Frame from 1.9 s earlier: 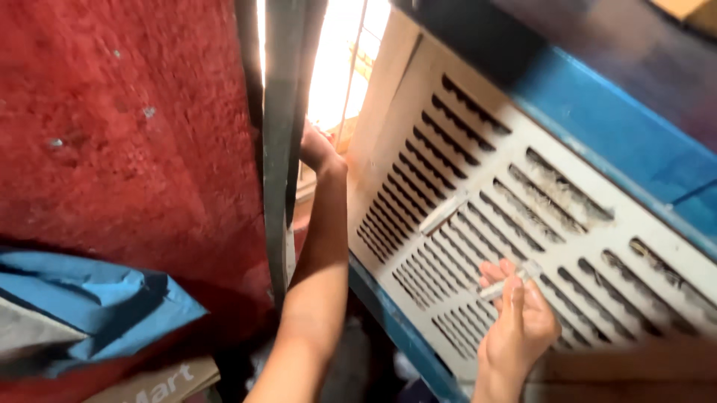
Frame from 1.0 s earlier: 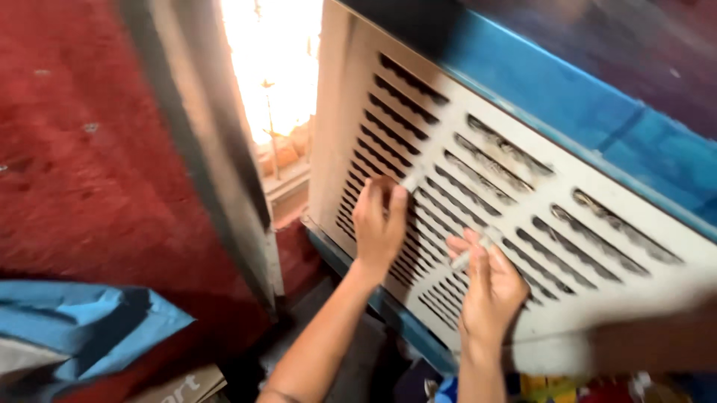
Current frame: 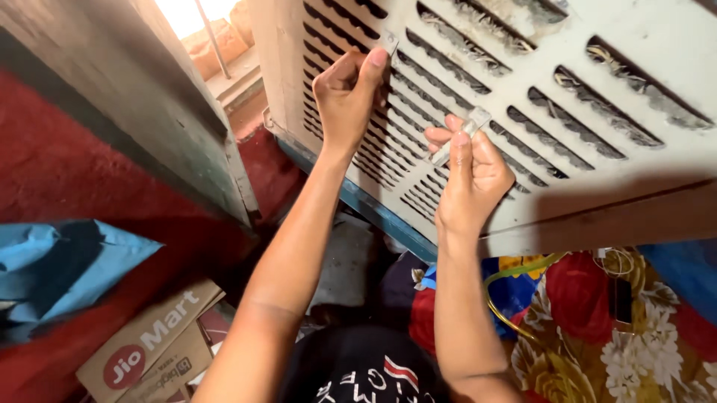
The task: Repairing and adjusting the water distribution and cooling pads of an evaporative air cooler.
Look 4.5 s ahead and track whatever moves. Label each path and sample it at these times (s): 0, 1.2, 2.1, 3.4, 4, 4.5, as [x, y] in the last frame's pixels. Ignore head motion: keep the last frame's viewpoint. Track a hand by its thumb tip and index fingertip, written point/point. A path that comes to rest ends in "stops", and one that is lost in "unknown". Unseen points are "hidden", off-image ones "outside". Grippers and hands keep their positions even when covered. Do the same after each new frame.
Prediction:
white louvered cooler panel: [437, 101] [419, 123] [433, 145] [415, 125] [424, 119] [427, 130]
left hand: [377, 54]/[381, 78] [449, 163]/[435, 154] [486, 121]/[455, 140] [484, 122]/[459, 142] [491, 117]/[457, 142] [506, 112]/[468, 129]
right hand: [460, 131]/[450, 117] [468, 252]/[522, 259] [460, 232]/[545, 252] [454, 229]/[537, 246] [459, 231]/[540, 248] [468, 234]/[540, 246]

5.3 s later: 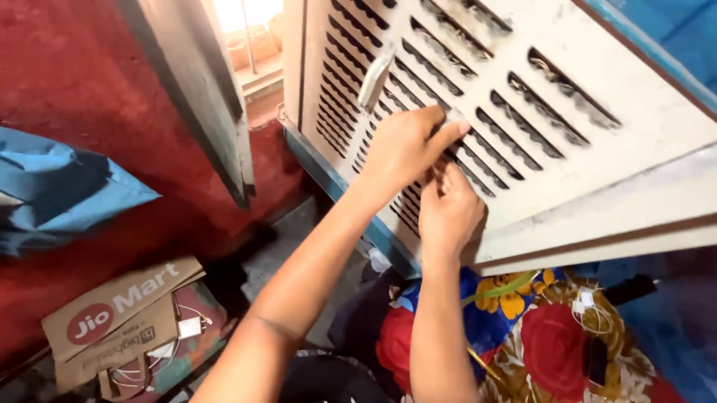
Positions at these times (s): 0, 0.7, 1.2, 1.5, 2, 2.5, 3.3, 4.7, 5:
white louvered cooler panel: [420, 95] [422, 96] [422, 93] [421, 93] [420, 93] [419, 94] [420, 99] [399, 146] [400, 151]
left hand: [466, 126]/[430, 139] [372, 74]/[361, 72] [378, 66]/[372, 76] [380, 68]/[375, 79] [378, 66]/[374, 78] [377, 66]/[376, 79] [382, 70]/[372, 78] [442, 131]/[430, 114] [445, 136]/[436, 118]
right hand: [433, 168]/[438, 158] [417, 146]/[424, 154] [417, 143]/[424, 158] [419, 143]/[425, 156] [420, 141]/[425, 158] [420, 140]/[425, 158] [418, 141]/[424, 162] [417, 239]/[487, 262] [418, 240]/[486, 262]

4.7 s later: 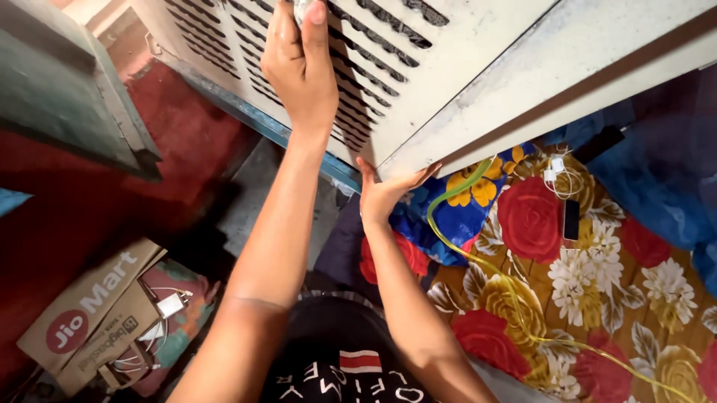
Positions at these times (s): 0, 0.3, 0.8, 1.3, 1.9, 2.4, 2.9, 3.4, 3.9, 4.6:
white louvered cooler panel: [286, 50] [289, 57] [275, 50] [311, 3] [327, 13] [311, 34] [294, 50] [279, 45] outside outside
left hand: [315, 11]/outside [317, 16]/outside [307, 23]/[297, 27] [191, 39]/[176, 42] [197, 42]/[179, 44] [249, 70]/[227, 63] [332, 130]/[318, 118] [296, 14]/[300, 33] outside outside
right hand: [357, 159]/[435, 164] [359, 159]/[434, 164] [356, 160]/[432, 166] [363, 161]/[430, 170] [363, 160]/[432, 174] [365, 166]/[429, 178] [363, 170]/[421, 164] [357, 167]/[413, 169] [338, 178]/[388, 161] [272, 94]/[314, 55]

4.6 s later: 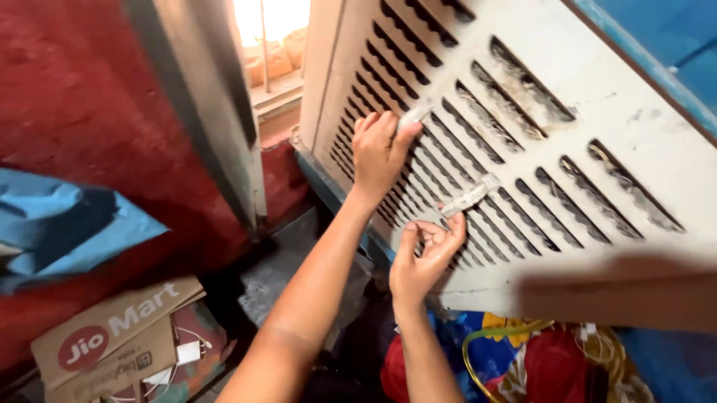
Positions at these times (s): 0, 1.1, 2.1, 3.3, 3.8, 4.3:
white louvered cooler panel: [454, 157] [372, 166] stops
yellow-green water hose: [473, 373] [478, 369] [486, 304] [501, 312] [515, 309] [532, 312]
left hand: [419, 124]/[399, 134] [544, 402]/[545, 389] [541, 321]/[533, 318] [553, 320]/[551, 330] [557, 321]/[552, 330] [563, 322]/[557, 329]
right hand: [411, 227]/[457, 212] [526, 396]/[533, 380] [558, 313]/[556, 297] [536, 285]/[536, 258] [542, 290]/[530, 284] [545, 291]/[528, 280]

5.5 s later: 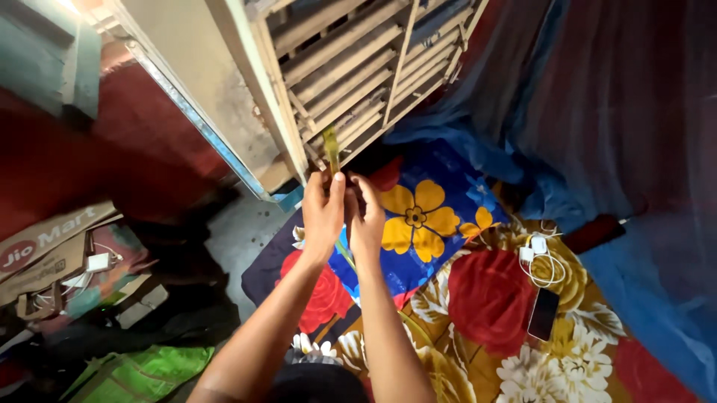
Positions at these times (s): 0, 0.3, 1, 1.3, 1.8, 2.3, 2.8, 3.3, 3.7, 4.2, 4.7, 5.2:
yellow-green water hose: [337, 190] [337, 186] [327, 201] [322, 253] [324, 274] [393, 245] stops
left hand: [338, 176]/[336, 180] [328, 182]/[328, 177] [321, 203]/[313, 186] [313, 268]/[311, 250] [285, 306]/[288, 292] [197, 321]/[202, 306] outside outside outside outside outside outside
right hand: [350, 191]/[353, 178] [337, 175]/[339, 170] [343, 201]/[346, 189] [323, 273]/[325, 261] [318, 310]/[316, 290] [255, 320]/[263, 304] outside outside outside outside outside outside

